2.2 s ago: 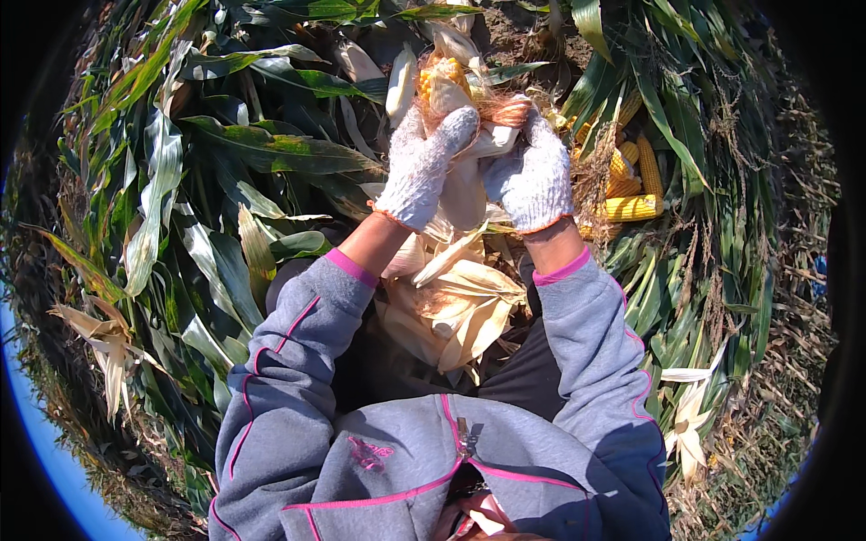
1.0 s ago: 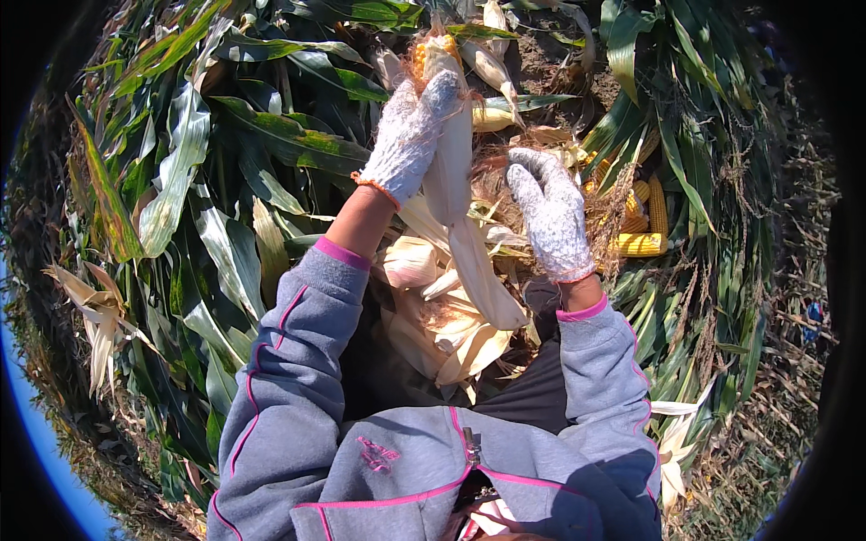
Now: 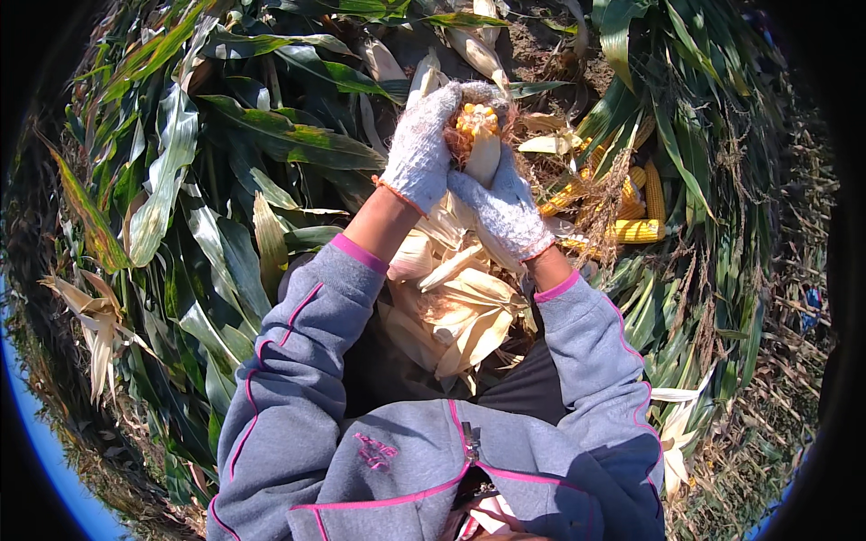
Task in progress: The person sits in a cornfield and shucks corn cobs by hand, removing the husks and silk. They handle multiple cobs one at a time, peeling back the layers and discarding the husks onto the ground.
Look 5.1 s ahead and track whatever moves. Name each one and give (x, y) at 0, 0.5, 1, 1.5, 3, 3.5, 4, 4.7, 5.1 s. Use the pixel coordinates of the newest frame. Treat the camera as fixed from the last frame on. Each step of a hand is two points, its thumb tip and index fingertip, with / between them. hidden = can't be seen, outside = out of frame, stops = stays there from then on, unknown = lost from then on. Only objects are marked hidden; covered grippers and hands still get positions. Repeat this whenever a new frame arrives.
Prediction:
large yellow corn cob: (479, 146) (545, 153) (574, 148) (529, 133) (498, 220) (488, 163) (496, 189) (510, 213) (514, 220)
bunch of pale corn husks: hidden (453, 204) (465, 206) (465, 243) (598, 133) (583, 116) (598, 119) (613, 98) (617, 101)
left hand: (452, 88)/(478, 91) (409, 68)/(437, 74) (421, 77)/(395, 55) (539, 180)/(518, 119) (520, 236)/(524, 182) (503, 189)/(491, 117) (530, 206)/(511, 140) (546, 227)/(531, 161) (558, 230)/(542, 171)
right hand: (452, 178)/(487, 146) (595, 128)/(564, 117) (618, 121)/(595, 113) (556, 117)/(550, 98) (674, 135)/(669, 125) (582, 139)/(587, 116) (546, 149)/(556, 130) (568, 130)/(591, 108) (626, 116)/(605, 99)

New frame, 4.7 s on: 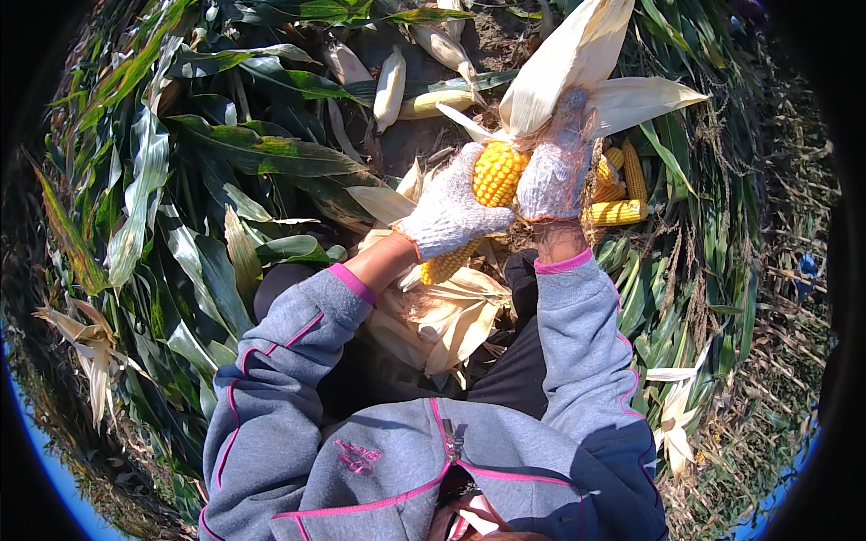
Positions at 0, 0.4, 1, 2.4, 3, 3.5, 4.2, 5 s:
large yellow corn cob: (476, 206) (480, 213) (472, 216) (311, 115) (456, 160) (476, 190) (425, 156) hidden
bunch of pale corn husks: (575, 78) (578, 81) (581, 79) (610, 82) hidden hidden hidden hidden
single white husk strip: hidden hidden hidden (270, 33) (453, 51) (499, 63) (383, 274) hidden
left hand: (514, 217)/(495, 151) (525, 219)/(507, 160) (518, 216)/(498, 152) (327, 75)/(270, 68) (458, 204)/(449, 115) (470, 236)/(477, 158) (412, 105)/(423, 112) (457, 135)/(455, 128)
right hand: (530, 115)/(554, 90) (588, 94)/(567, 80) (561, 84)/(548, 75) (602, 103)/(608, 110) (487, 144)/(488, 98) (488, 129)/(470, 123) (393, 308)/(390, 298) (404, 296)/(405, 296)

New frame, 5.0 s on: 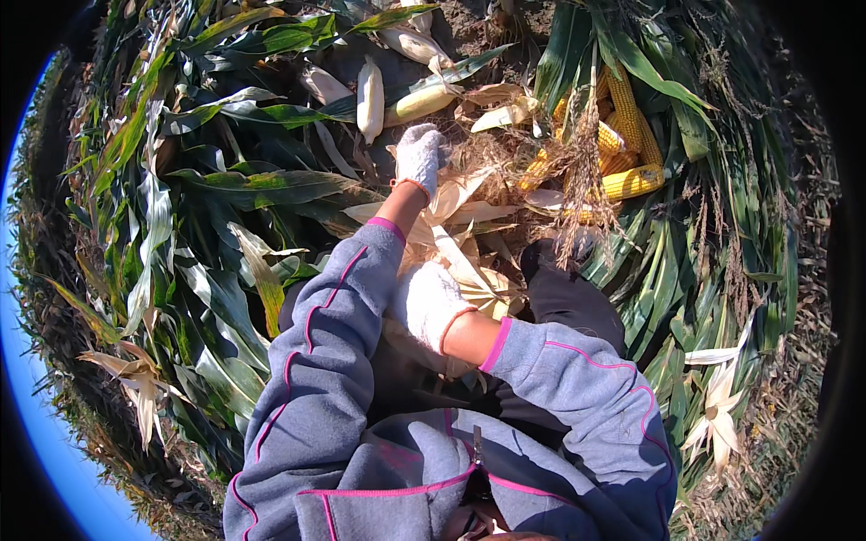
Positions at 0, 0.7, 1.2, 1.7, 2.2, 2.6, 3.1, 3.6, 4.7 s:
corn ear in yellow-green husk: (421, 103) (433, 100) (435, 130) (435, 202) (439, 181) (427, 191) (371, 151) (364, 156) (409, 162)
long green corn leaf: (463, 68) (463, 68) (446, 89) (407, 176) (429, 161) stops
left hand: (437, 132)/(436, 126) (421, 111)/(415, 90) (426, 152)/(420, 134) (420, 207)/(425, 186) (425, 194)/(428, 172) (424, 194)/(434, 177) (371, 193)/(399, 130) (367, 143)/(373, 124) (435, 194)/(415, 141)
right hand: (401, 306)/(405, 305) (432, 324)/(427, 308) (430, 311)/(421, 290) (427, 295)/(428, 289) (430, 302)/(424, 285) (407, 261)/(406, 236) (396, 213)/(424, 138) (429, 154)/(426, 137) (446, 123)/(444, 104)

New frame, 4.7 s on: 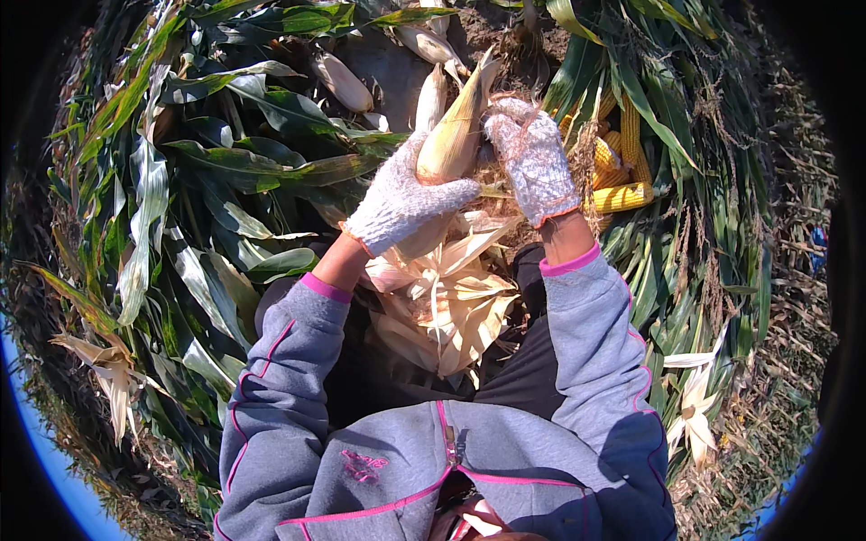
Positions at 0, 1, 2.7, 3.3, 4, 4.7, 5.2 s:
corn ear in yellow-green husk: (445, 156) (443, 149) (389, 172) (432, 138) (434, 142) (429, 148) (427, 151)
left hand: (473, 188)/(449, 138) (470, 174)/(439, 130) (366, 94)/(386, 98) (423, 115)/(415, 98) (404, 111)/(408, 114) (392, 107)/(401, 116) (382, 104)/(394, 114)
right hand: (484, 124)/(481, 107) (471, 148)/(472, 136) (482, 196)/(503, 153) (409, 193)/(450, 146) (418, 202)/(453, 156) (417, 207)/(443, 156) (419, 214)/(444, 156)

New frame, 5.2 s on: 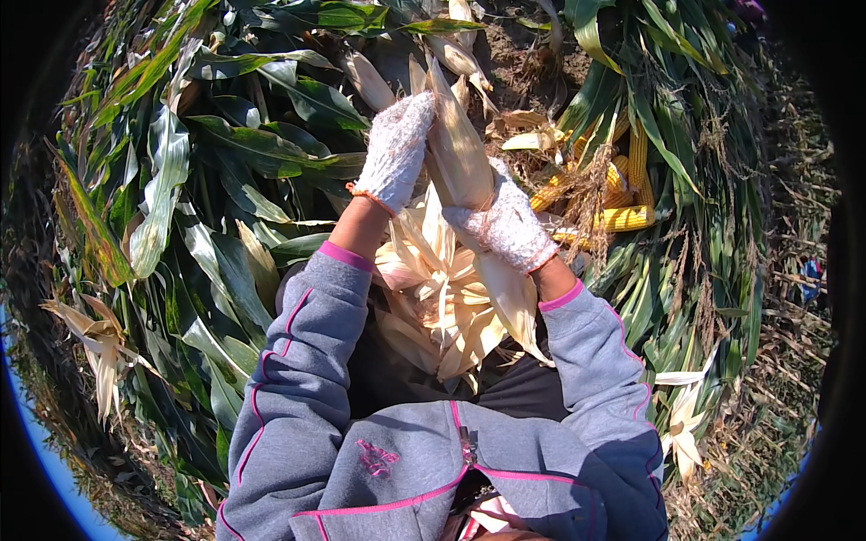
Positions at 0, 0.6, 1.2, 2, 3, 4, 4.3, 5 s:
corn ear in yellow-green husk: (460, 154) (457, 156) (456, 155) (534, 156) (549, 174) (513, 171) (515, 173) (500, 156)
left hand: (426, 104)/(432, 116) (420, 105)/(434, 112) (419, 104)/(426, 123) (432, 107)/(439, 117) (510, 185)/(499, 144) (517, 211)/(509, 173) (515, 216)/(513, 173) (520, 187)/(509, 150)
right hand: (446, 212)/(472, 161) (448, 217)/(475, 156) (451, 204)/(478, 150) (585, 129)/(559, 126) (600, 123)/(572, 132) (556, 138)/(548, 127) (557, 137)/(549, 122) (568, 129)/(556, 119)

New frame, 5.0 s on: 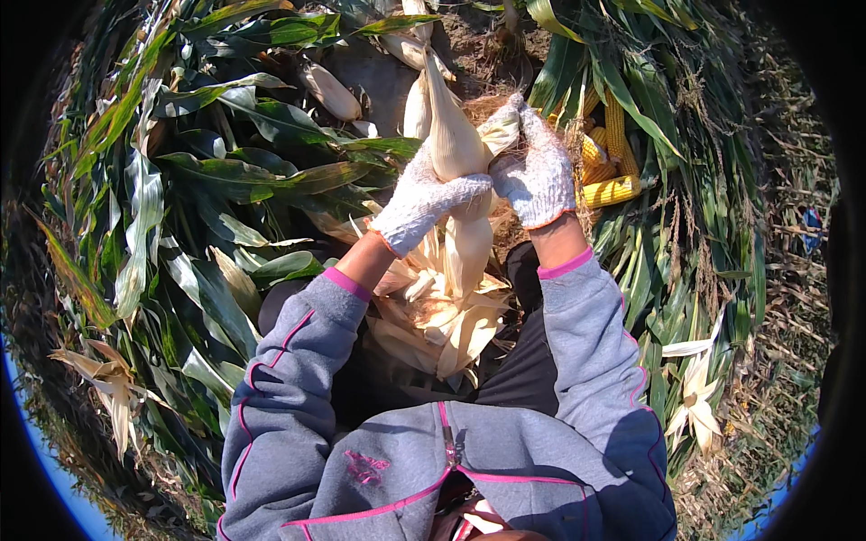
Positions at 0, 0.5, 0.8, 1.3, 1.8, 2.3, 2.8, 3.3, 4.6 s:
corn ear in yellow-green husk: (456, 149) (333, 118) (368, 113) (408, 121) (422, 123) (420, 130) stops
left hand: (479, 179)/(467, 141) (319, 90)/(324, 85) (378, 103)/(376, 86) (432, 143)/(418, 102) (426, 142)/(426, 93) (397, 104)/(398, 98) (383, 119)/(384, 116) (370, 102)/(375, 109) (354, 87)/(367, 83)
right hand: (525, 109)/(509, 101) (460, 243)/(463, 238) (519, 125)/(519, 115) (614, 98)/(616, 90) (417, 213)/(426, 145) (431, 190)/(448, 132) (437, 191)/(453, 135) (439, 192)/(455, 134) (438, 199)/(454, 140)

